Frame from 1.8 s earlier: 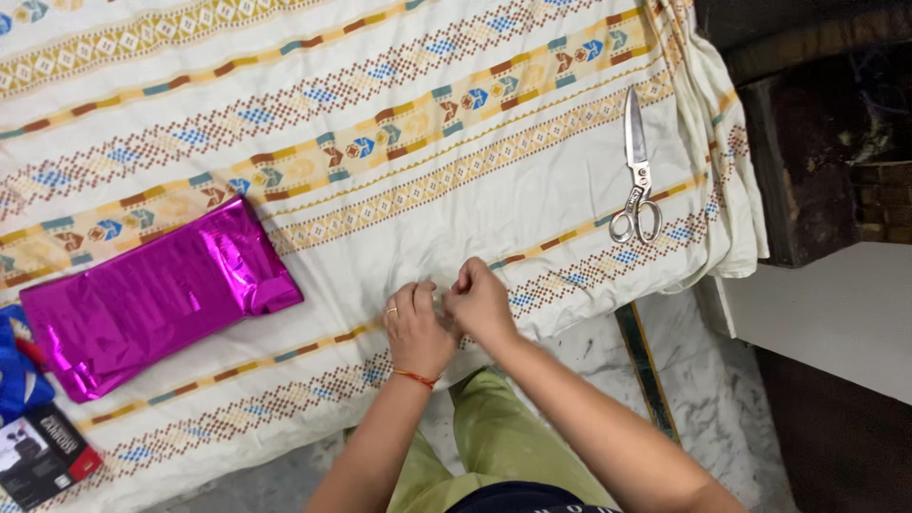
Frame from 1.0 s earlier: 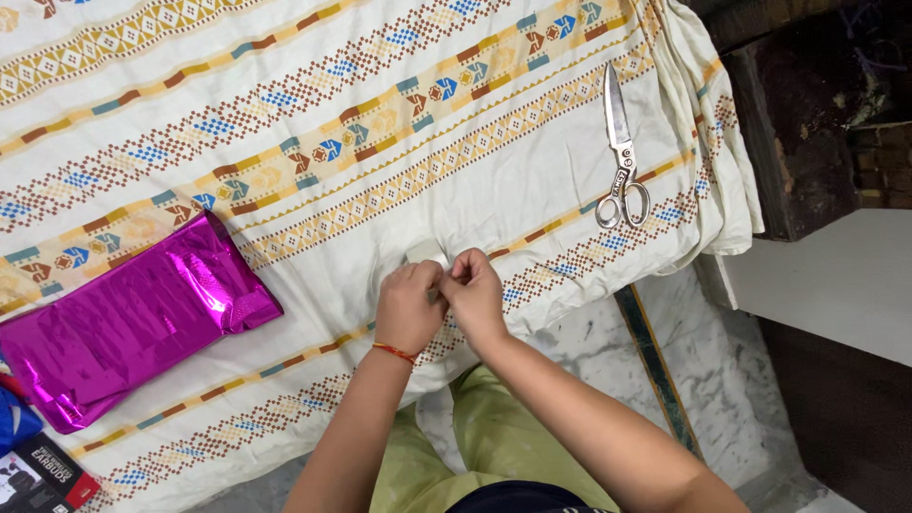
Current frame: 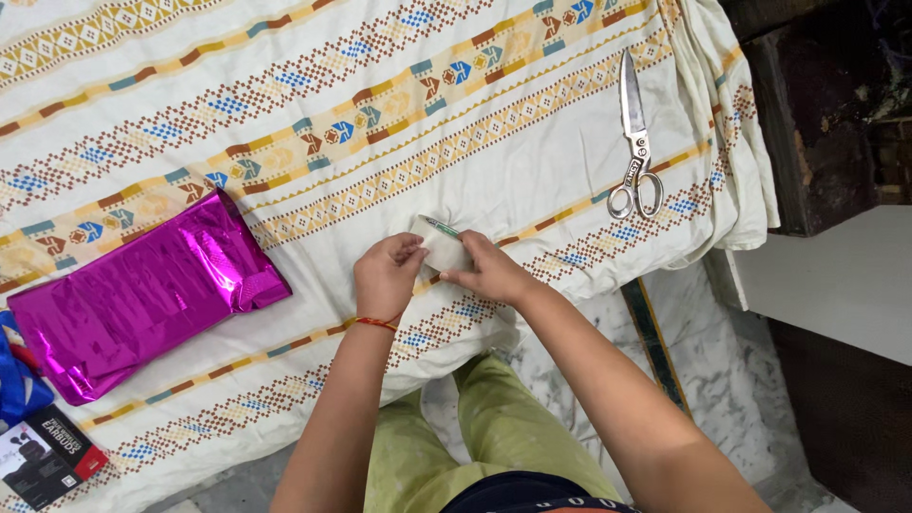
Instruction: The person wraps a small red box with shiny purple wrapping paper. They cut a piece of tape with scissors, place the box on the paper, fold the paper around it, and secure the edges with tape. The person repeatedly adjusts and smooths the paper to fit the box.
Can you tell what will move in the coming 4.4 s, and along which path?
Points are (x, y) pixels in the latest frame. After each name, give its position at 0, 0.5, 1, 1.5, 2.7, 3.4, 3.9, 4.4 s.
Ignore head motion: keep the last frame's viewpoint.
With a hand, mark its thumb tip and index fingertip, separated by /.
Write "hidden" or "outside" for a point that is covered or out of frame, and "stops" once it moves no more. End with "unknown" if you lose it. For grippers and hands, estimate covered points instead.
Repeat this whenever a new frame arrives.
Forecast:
left hand: (425, 249)/(416, 237) (417, 256)/(400, 232) (405, 251)/(377, 243) (408, 254)/(389, 239) (413, 247)/(404, 232) (415, 251)/(400, 246) (432, 262)/(408, 245) (412, 257)/(398, 246)
right hand: (442, 277)/(455, 241) (440, 273)/(457, 244) (440, 275)/(454, 239) (446, 288)/(459, 242) (443, 279)/(461, 242) (458, 283)/(458, 239) stops

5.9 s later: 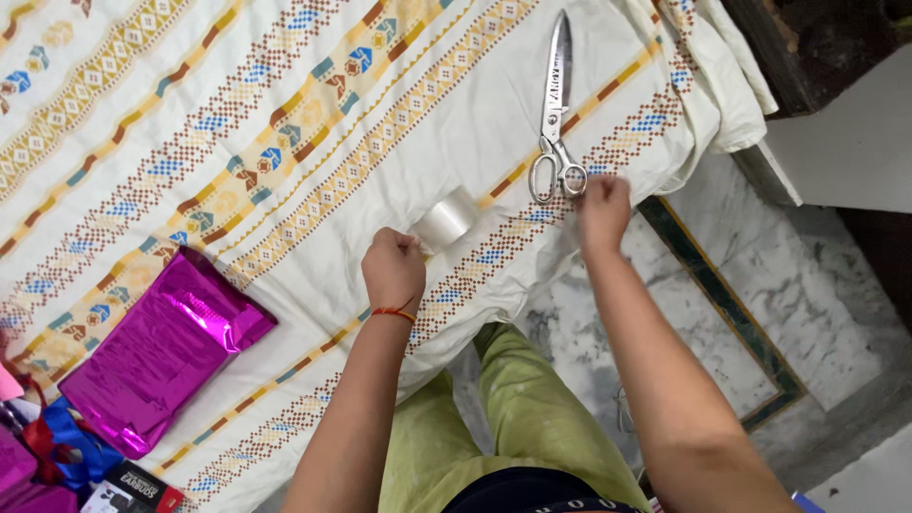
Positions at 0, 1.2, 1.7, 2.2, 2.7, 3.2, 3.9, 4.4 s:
roll of clear tape: (446, 219) (432, 234) (428, 229) (422, 224) (420, 219) stops
large metal scissors: (553, 120) (553, 120) (567, 110) (573, 132) (575, 119) (485, 329) (452, 317) (440, 304)
left hand: (413, 240)/(406, 245) (408, 246)/(397, 239) (397, 238)/(393, 230) (397, 241)/(391, 235) (393, 241)/(387, 234) (399, 243)/(388, 230) (398, 245)/(388, 231) (393, 241)/(381, 227)
right hand: (590, 172)/(593, 177) (473, 242)/(463, 199) (544, 176)/(579, 158) (580, 194)/(595, 180) (556, 181)/(565, 179) (506, 391)/(505, 391) (476, 361)/(476, 372) (470, 340)/(467, 360)

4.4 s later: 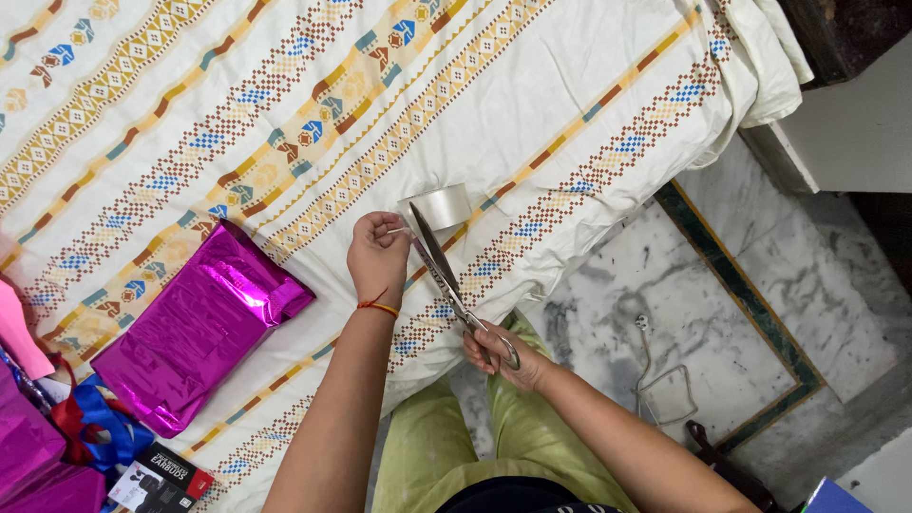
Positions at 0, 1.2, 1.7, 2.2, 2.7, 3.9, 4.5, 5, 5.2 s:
large metal scissors: (450, 291) (434, 274) (436, 278) (461, 264) (547, 116) (489, 159) stops
small purple and silver foil wrapping sheet: (201, 328) (201, 328) (201, 328) (201, 328) (201, 328) (186, 352) (177, 317) (151, 330) (97, 359)
small red patterned box: hidden hidden hidden hidden hidden hidden (172, 329) (192, 330) (206, 331)
small piece of clear tape: hidden hidden (398, 232) (365, 274) (316, 412) (186, 368) hidden hidden hidden
left hand: (406, 231)/(394, 218) (405, 233)/(392, 219) (403, 237)/(391, 222) (361, 269)/(346, 259) (322, 411)/(305, 413) (191, 373)/(187, 371) (167, 383)/(147, 380) (220, 353)/(205, 339) (220, 387)/(201, 370)
right hand: (480, 328)/(478, 349) (453, 318)/(459, 332) (453, 325)/(464, 335) (501, 315)/(504, 316) (554, 116)/(563, 82) (286, 218)/(291, 218) (189, 219)/(197, 217) (248, 313)/(262, 275) (260, 314)/(263, 271)

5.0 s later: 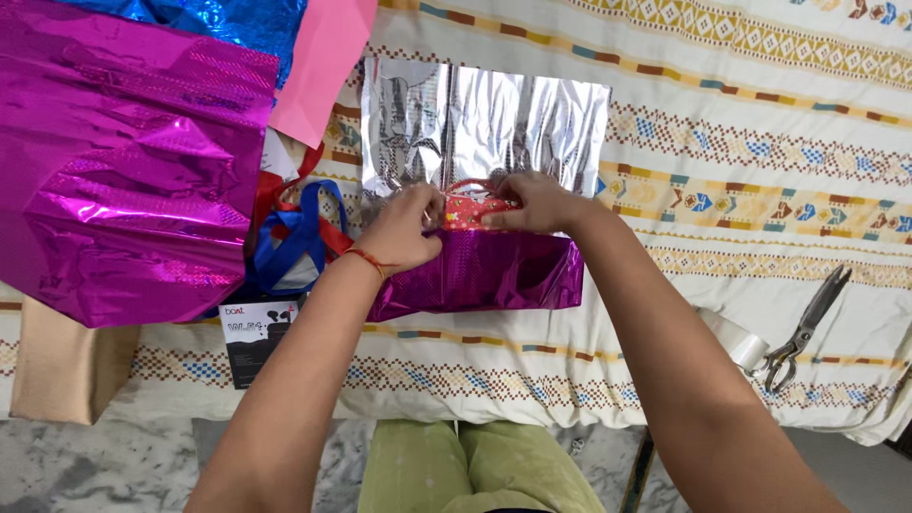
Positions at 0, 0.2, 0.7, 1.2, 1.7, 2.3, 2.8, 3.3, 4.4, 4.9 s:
small purple and silver foil wrapping sheet: (484, 188) (480, 189) (482, 214) (482, 229) (486, 237) (488, 247) (485, 237) (485, 229) (483, 237) (491, 207)
small red patterned box: (482, 212) (487, 225) (489, 279) (498, 353) (508, 361) (508, 367) (498, 323) (498, 252) (494, 236) (494, 236)
left hand: (436, 238)/(435, 211) (433, 282)/(436, 250) (446, 381)/(463, 367) (448, 431)/(463, 422) (448, 435)/(463, 424) (447, 429)/(459, 420) (445, 428)/(457, 418) (448, 419)/(461, 405) (434, 397)/(437, 380) (415, 316)/(418, 304)
right hand: (489, 228)/(501, 196) (490, 236)/(501, 192) (517, 304)/(520, 258) (525, 384)/(514, 362) (531, 400)/(521, 389) (533, 398)/(521, 383) (529, 332)/(522, 289) (513, 225)/(494, 192) (489, 410)/(509, 371) (588, 293)/(587, 281)

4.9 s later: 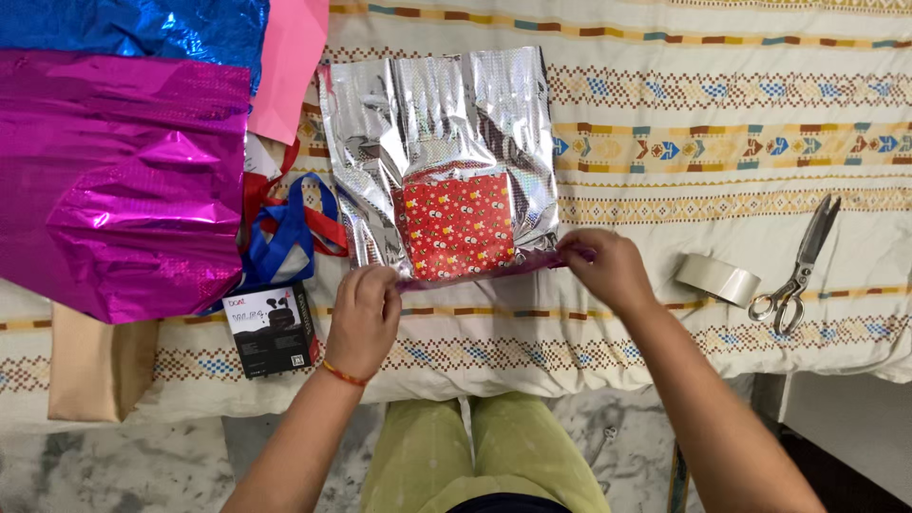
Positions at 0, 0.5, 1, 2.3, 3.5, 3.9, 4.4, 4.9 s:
small purple and silver foil wrapping sheet: (442, 171) (446, 167) (446, 170) (435, 175) (453, 207) (454, 212) (449, 214) (444, 218)
left hand: (392, 290)/(391, 276) (384, 228)/(387, 209) (459, 250)/(455, 229) (465, 251)/(465, 224) (462, 285)/(471, 272) (347, 113)/(320, 137) (345, 171)/(315, 156) (459, 222)/(444, 201)
right hand: (565, 255)/(563, 244) (551, 209)/(554, 200) (555, 187)/(558, 181) (463, 75)/(460, 61) (486, 261)/(476, 243) (466, 258)/(465, 215) (474, 268)/(458, 212) (462, 275)/(456, 227)

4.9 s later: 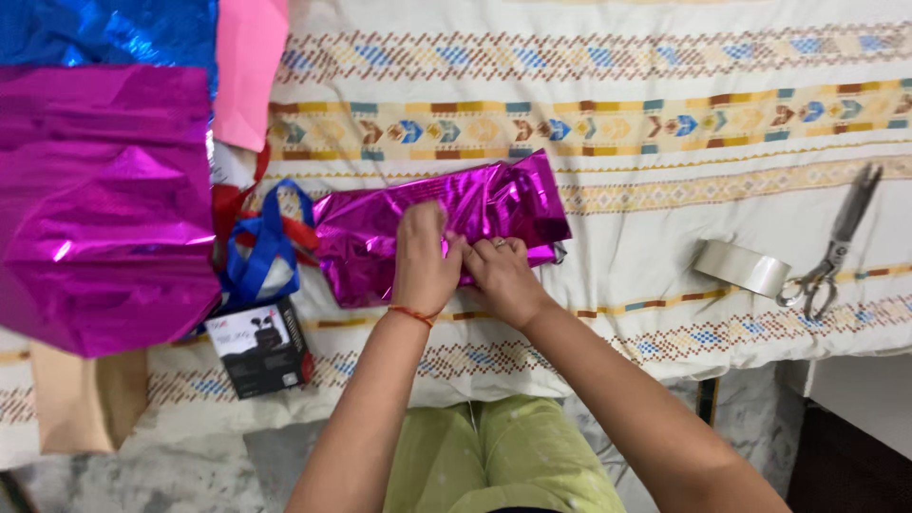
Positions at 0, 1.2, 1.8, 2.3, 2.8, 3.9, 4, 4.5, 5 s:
small purple and silver foil wrapping sheet: (439, 229) (446, 225) (447, 226) (447, 217) (444, 221) (450, 207) (449, 208) (446, 215) (444, 223)
left hand: (455, 233)/(436, 214) (456, 258)/(437, 236) (459, 257)/(439, 233) (469, 262)/(462, 234) (467, 247)/(468, 240) (420, 193)/(422, 192) (418, 190)/(423, 193) (457, 257)/(439, 242) (456, 252)/(446, 220)
right hand: (466, 286)/(453, 238) (586, 175)/(589, 167) (594, 220)/(610, 210) (487, 329)/(472, 309) (468, 318)/(464, 280) (478, 263)/(486, 244) (478, 256)/(489, 227) (473, 258)/(472, 228) (480, 268)/(471, 250)

